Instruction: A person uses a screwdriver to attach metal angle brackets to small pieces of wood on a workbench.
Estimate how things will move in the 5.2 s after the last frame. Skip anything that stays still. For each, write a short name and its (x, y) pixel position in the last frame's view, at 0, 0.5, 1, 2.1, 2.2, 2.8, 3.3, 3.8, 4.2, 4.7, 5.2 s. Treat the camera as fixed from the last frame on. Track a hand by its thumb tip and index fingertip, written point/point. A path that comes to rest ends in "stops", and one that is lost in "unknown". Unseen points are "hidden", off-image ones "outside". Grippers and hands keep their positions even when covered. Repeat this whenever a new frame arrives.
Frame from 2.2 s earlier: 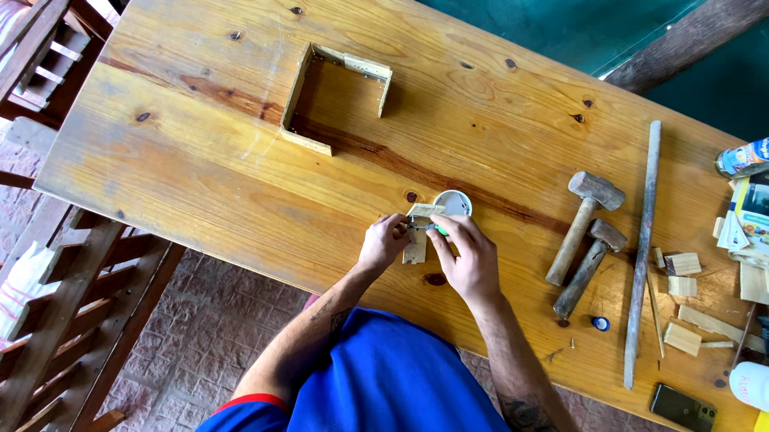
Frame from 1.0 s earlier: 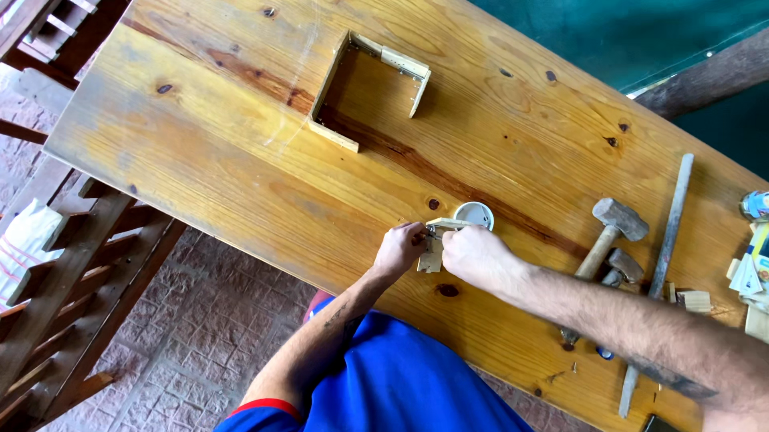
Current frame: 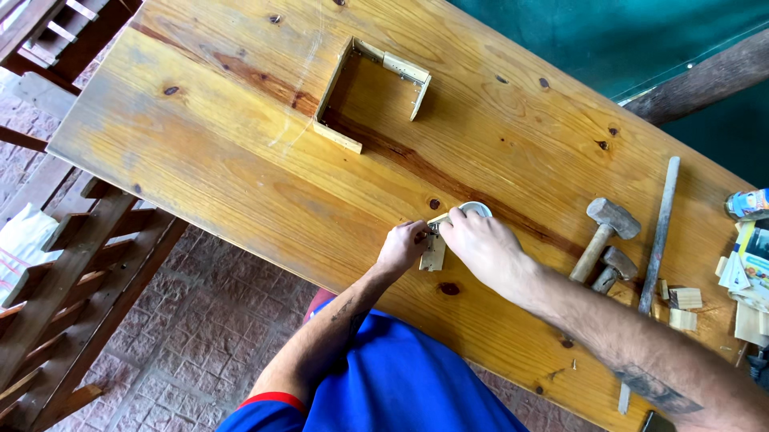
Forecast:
screwdriver with black and green handle: (435, 233) (460, 232) (499, 244) hidden hidden (524, 209) (575, 258) (586, 294) stops
right hand: (472, 234)/(460, 234) (469, 226)/(468, 233) (472, 235)/(465, 233) (462, 231)/(462, 235) (462, 231)/(461, 238) (463, 235)/(477, 239) (522, 275)/(526, 266) (496, 279)/(503, 275) (487, 226)/(488, 224) (481, 228)/(482, 225) (444, 241)/(446, 238)

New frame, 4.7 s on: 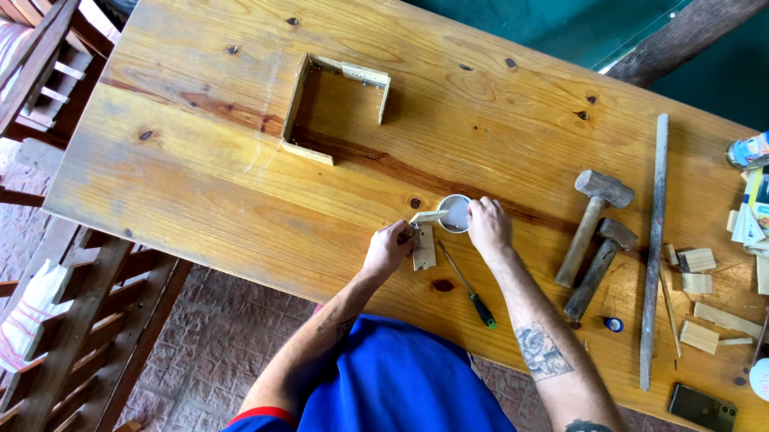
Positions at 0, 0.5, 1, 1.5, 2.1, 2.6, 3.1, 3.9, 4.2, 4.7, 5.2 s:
screwdriver with black and green handle: (469, 288) (469, 288) (469, 288) (469, 288) (469, 288) (469, 288) (545, 304) (463, 279) (461, 276) (454, 272) (447, 261)
two small wood pieces joined by a metal bracket: (424, 239) (424, 238) (422, 235) (425, 222) stops
right hand: (470, 218)/(471, 214) (432, 236)/(432, 233) (420, 249)/(422, 250) (418, 240)/(421, 246) (419, 244)/(419, 244) (432, 291)/(454, 284) (510, 271)/(516, 252) (457, 236)/(463, 213) (455, 236)/(457, 214) (450, 235)/(452, 207) (434, 231)/(438, 210)

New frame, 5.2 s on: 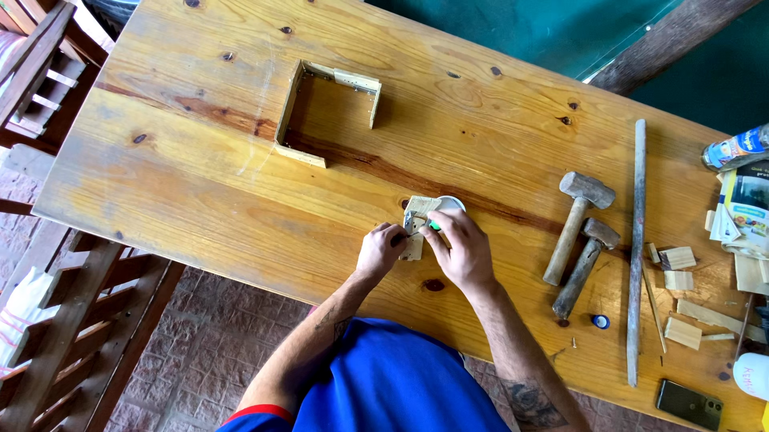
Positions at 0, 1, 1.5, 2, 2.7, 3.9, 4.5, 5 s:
screwdriver with black and green handle: (425, 228) (413, 231) (417, 236) (445, 230) (430, 222) (424, 231) (414, 232) (441, 228)
right hand: (423, 229)/(426, 209) (407, 235)/(407, 221) (419, 246)/(417, 229) (446, 242)/(444, 225) (446, 235)/(447, 218) (431, 243)/(421, 226) (416, 244)/(406, 230) (443, 236)/(432, 227)

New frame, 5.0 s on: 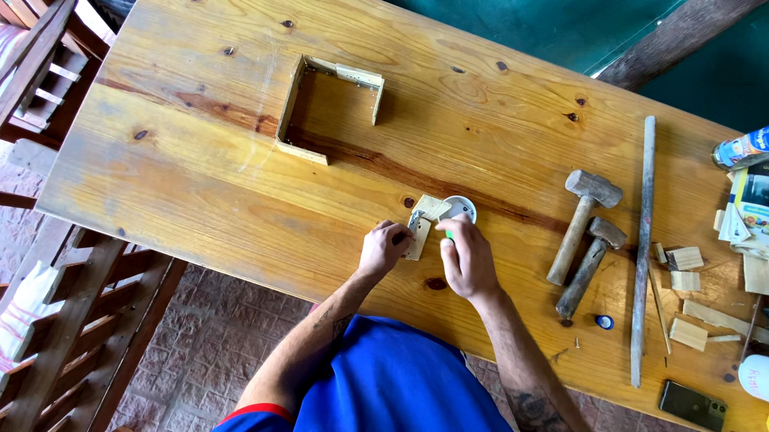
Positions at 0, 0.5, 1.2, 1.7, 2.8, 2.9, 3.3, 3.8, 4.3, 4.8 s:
screwdriver with black and green handle: (448, 234) (421, 240) (419, 236) (423, 234) (440, 241) (438, 241) (432, 225) (372, 201) (336, 150) (330, 112)
right hand: (448, 236)/(438, 227) (414, 237)/(414, 231) (414, 236)/(415, 233) (413, 235)/(415, 235) (446, 230)/(444, 218) (445, 230)/(441, 218) (442, 239)/(437, 235) (444, 231)/(444, 238) stops

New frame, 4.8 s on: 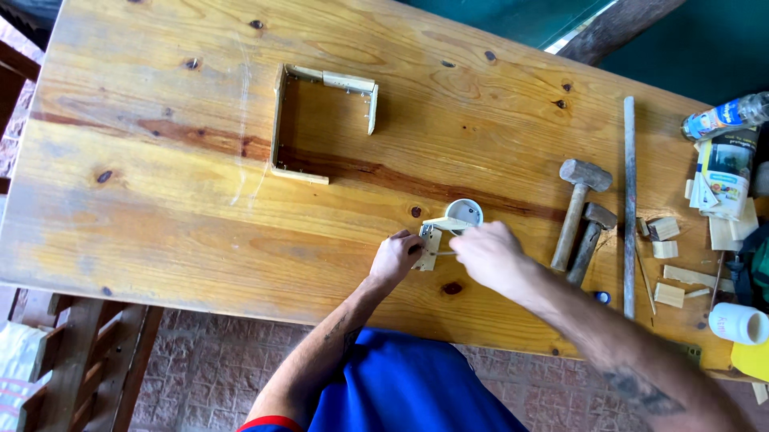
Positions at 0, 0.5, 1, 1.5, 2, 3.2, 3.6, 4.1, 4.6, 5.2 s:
screwdriver with black and green handle: (449, 253) (499, 278) (487, 283) stops
smaller hammer with dark handle: (589, 242) (589, 242) (586, 248) (584, 258) (455, 262) (464, 266) (445, 268) (452, 262) (564, 268) (586, 249)
left hand: (421, 251)/(423, 245) (422, 252)/(425, 246) (421, 253)/(424, 248) (424, 251)/(425, 244) (422, 250)/(424, 244) (421, 256)/(423, 237) (422, 267)/(422, 241) stops
right hand: (461, 254)/(464, 258) (499, 291)/(501, 286) (567, 258)/(588, 258) (568, 257)/(565, 276) (449, 281)/(458, 290) (462, 285)/(467, 304) (444, 289)/(453, 291) (452, 287)/(458, 291) (548, 291)/(563, 291) (574, 266)/(592, 260)

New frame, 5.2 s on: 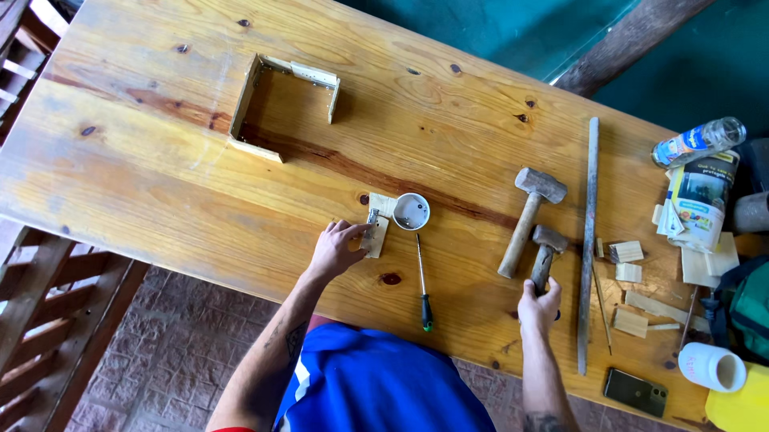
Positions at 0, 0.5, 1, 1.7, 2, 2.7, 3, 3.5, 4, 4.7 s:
screwdriver with black and green handle: (423, 286) (423, 286) (440, 275) (387, 229) (383, 225) (374, 227) (368, 225) (375, 213) (369, 229) (366, 225)
smaller hammer with dark handle: (542, 262) (533, 249) stops
right hand: (530, 278)/(551, 275) (499, 264)/(512, 255) (442, 303)/(449, 284) (408, 242)/(410, 230) (407, 242)/(405, 231) (397, 239)/(392, 230) (388, 237)/(382, 228) (374, 221)/(388, 220) (384, 229)/(409, 246) (395, 247)/(394, 256)

